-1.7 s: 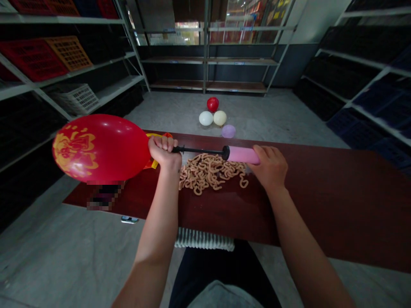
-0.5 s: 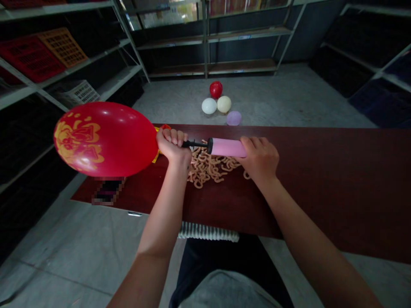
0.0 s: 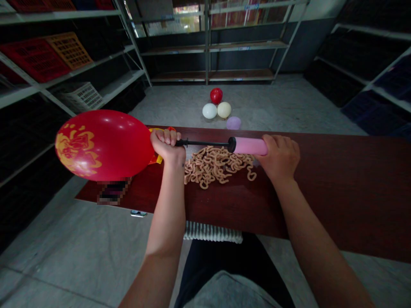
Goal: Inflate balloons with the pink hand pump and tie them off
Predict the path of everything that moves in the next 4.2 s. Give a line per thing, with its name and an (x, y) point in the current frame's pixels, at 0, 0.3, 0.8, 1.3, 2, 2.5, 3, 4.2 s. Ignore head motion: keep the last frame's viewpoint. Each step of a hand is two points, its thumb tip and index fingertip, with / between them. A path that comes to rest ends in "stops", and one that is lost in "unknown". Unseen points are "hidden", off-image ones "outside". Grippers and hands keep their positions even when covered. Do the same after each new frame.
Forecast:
red balloon with gold print: (104, 145) (104, 141) (137, 133) (145, 140) (48, 123) (156, 105) (150, 114) (122, 108)
pink hand pump: (240, 145) (239, 149) (224, 155) (229, 153) (234, 167) (236, 161) (231, 161) (235, 161)
left hand: (156, 128)/(161, 142) (157, 123)/(168, 142) (187, 127)/(193, 147) (184, 127)/(192, 143) (146, 118)/(147, 131) (201, 116)/(207, 132) (202, 127)/(201, 137) (194, 120)/(200, 136)
right hand: (256, 149)/(262, 139) (249, 153)/(257, 148) (233, 163)/(240, 151) (240, 157)/(242, 152) (244, 170)/(249, 163) (240, 169)/(248, 160) (238, 169)/(245, 158) (237, 169)/(245, 156)

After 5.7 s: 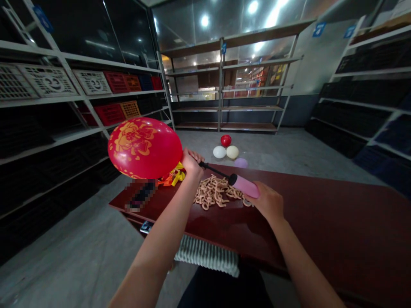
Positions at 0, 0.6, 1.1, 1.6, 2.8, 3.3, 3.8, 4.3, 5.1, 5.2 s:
red balloon with gold print: (145, 148) (183, 152) (163, 156) (141, 135) (148, 153) (124, 138) (171, 146) (149, 152) (157, 123) (164, 131)
pink hand pump: (240, 183) (242, 184) (236, 186) (235, 186) (233, 188) (233, 173) (235, 177) (227, 180) (235, 176) (236, 177)
left hand: (188, 146)/(191, 157) (217, 159)/(219, 169) (201, 161)/(199, 166) (184, 148)/(184, 155) (190, 160)/(188, 167) (173, 141)/(175, 150) (209, 153)/(212, 162) (190, 158)/(189, 164) (196, 140)/(201, 152) (205, 145)/(210, 156)
right hand: (247, 192)/(252, 186) (249, 193)/(255, 188) (247, 195)/(251, 189) (243, 196)/(248, 188) (242, 196)/(247, 190) (241, 184)/(244, 173) (238, 186)/(243, 176) (236, 188)/(239, 178) (238, 186)/(244, 178) (238, 186)/(244, 178)

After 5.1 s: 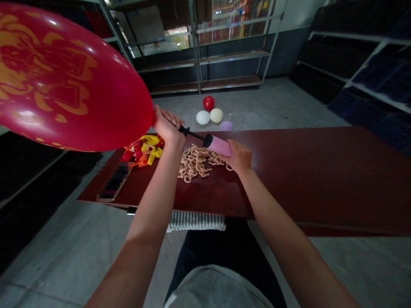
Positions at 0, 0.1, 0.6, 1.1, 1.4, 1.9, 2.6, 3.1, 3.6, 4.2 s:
red balloon with gold print: (71, 81) (97, 96) (113, 122) (37, 128) (13, 97) (129, 76) (69, 122) outside (130, 73) (102, 143)
pink hand pump: (215, 144) (217, 144) (209, 147) (208, 149) (209, 148) (219, 142) (207, 150) (214, 145) (221, 140) (204, 154)
left hand: (156, 105)/(167, 120) (172, 110)/(180, 124) (173, 128)/(174, 136) (134, 123)/(135, 134) (127, 106)/(134, 120) (188, 102)/(195, 119) (147, 123)/(151, 135) (136, 89)/(150, 109) (197, 101)/(202, 116) (159, 133)/(160, 145)
right hand: (221, 153)/(226, 143) (221, 152)/(226, 143) (218, 154)/(222, 144) (219, 155)/(221, 145) (217, 155)/(221, 146) (220, 151)/(227, 143) (218, 157)/(219, 147) (219, 154)/(222, 147) (220, 150)/(227, 144) (214, 160)/(216, 149)

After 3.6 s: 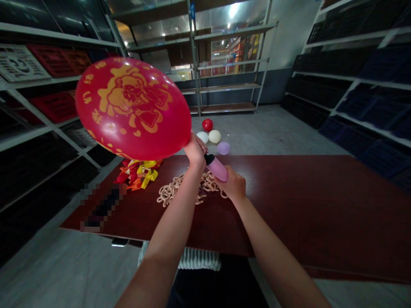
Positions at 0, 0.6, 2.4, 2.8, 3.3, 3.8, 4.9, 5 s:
red balloon with gold print: (134, 109) (98, 168) (103, 167) (34, 164) (102, 136) (120, 143) (41, 125) (56, 122)
pink hand pump: (215, 166) (199, 180) (198, 184) (199, 179) (210, 171) (207, 173) (205, 174) (208, 172)
left hand: (193, 130)/(197, 144) (156, 158)/(156, 170) (153, 156)/(159, 171) (128, 153)/(128, 163) (167, 140)/(173, 152) (176, 151)/(179, 161) (130, 132)/(139, 146) (140, 125)/(149, 141)
right hand: (215, 175)/(223, 169) (209, 185)/(211, 174) (210, 187)/(205, 177) (212, 185)/(212, 173) (217, 178)/(221, 171) (212, 181)/(218, 172) stops

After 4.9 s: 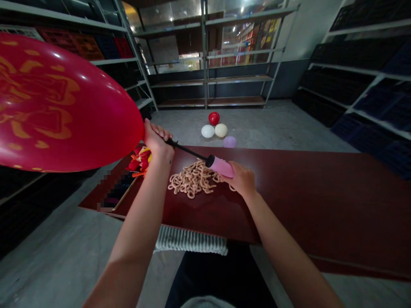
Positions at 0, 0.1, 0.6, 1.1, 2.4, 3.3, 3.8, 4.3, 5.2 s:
red balloon with gold print: (64, 104) (79, 102) (154, 127) (119, 158) (151, 113) (76, 163) (68, 100) (153, 124) (80, 155)
pink hand pump: (217, 164) (220, 162) (220, 160) (212, 170) (222, 159) (209, 170) (219, 162) (224, 160) (211, 171)
left hand: (146, 117)/(154, 132) (156, 111)/(164, 128) (196, 133)/(200, 144) (170, 145)/(176, 158) (200, 127)/(203, 141) (151, 148)/(150, 157) (159, 115)/(164, 131) (201, 132)/(205, 143) (149, 144)/(152, 156)
right hand: (221, 173)/(226, 163) (223, 171)/(228, 164) (225, 169)/(231, 165) (218, 177)/(221, 165) (224, 169)/(231, 165) (220, 176)/(222, 165) (223, 171)/(229, 165) (228, 168)/(234, 164) (220, 177)/(222, 167)

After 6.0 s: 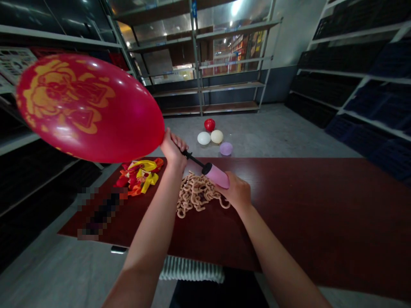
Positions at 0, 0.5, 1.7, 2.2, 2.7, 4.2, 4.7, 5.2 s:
red balloon with gold print: (91, 109) (118, 153) (51, 107) (137, 136) (130, 164) (195, 134) (200, 127) (198, 134)
pink hand pump: (213, 174) (209, 180) (210, 176) (213, 174) (207, 193) (209, 211) stops
left hand: (170, 128)/(174, 143) (178, 151)/(182, 165) (143, 123)/(147, 139) (189, 151)/(190, 160) (175, 170)/(177, 179) (196, 175)/(197, 178) (200, 168)/(205, 169) (205, 167)/(200, 175)
right hand: (217, 183)/(224, 177) (215, 186)/(221, 180) (214, 185)/(221, 179) (218, 182)/(223, 172) (203, 194)/(198, 181) unknown

